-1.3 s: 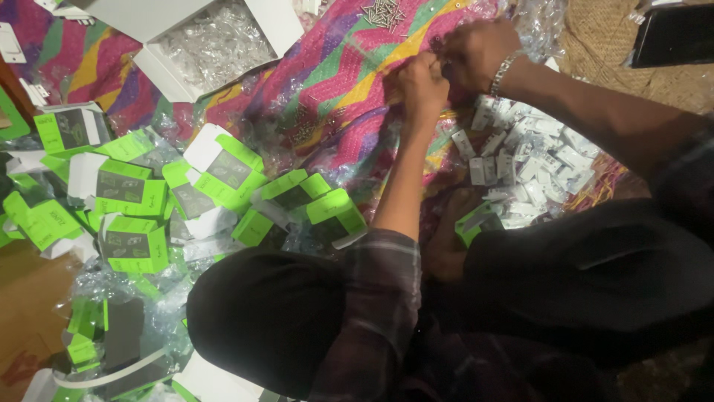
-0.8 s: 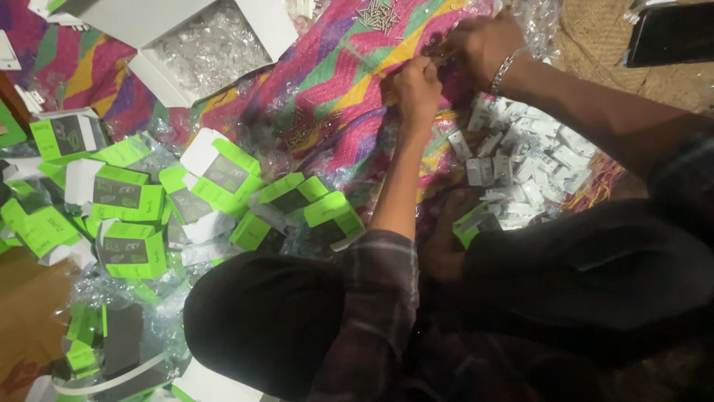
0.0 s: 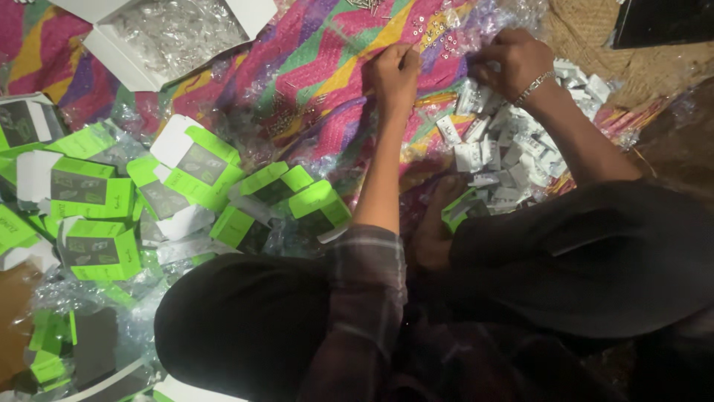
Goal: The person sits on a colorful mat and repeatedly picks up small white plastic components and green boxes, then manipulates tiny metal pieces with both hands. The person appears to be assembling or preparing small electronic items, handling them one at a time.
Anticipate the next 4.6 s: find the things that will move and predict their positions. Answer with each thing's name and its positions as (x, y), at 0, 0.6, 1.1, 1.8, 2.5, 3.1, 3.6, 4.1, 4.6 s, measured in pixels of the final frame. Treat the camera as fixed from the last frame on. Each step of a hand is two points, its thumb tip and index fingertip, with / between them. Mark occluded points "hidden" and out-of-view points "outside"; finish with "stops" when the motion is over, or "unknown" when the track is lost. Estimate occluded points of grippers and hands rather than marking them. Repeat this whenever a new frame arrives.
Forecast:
small clear plastic packet of metal parts: hidden hidden (470, 59) (456, 47) (433, 55) (438, 42) (433, 27) (427, 26) (447, 26)
left hand: (416, 47)/(417, 50) (416, 51)/(417, 51) (417, 50)/(419, 55) (380, 10)/outside (434, 59)/(436, 50) (441, 42)/(437, 43) (427, 32)/(424, 33) (421, 30)/(418, 32) (409, 13)/(414, 33)
right hand: (464, 68)/(464, 57) (464, 77)/(469, 68) (460, 68)/(472, 61) (460, 51)/(458, 37) (434, 71)/(432, 56) (453, 39)/(446, 32) (435, 30)/(425, 8) (437, 40)/(431, 15) (451, 43)/(449, 17)

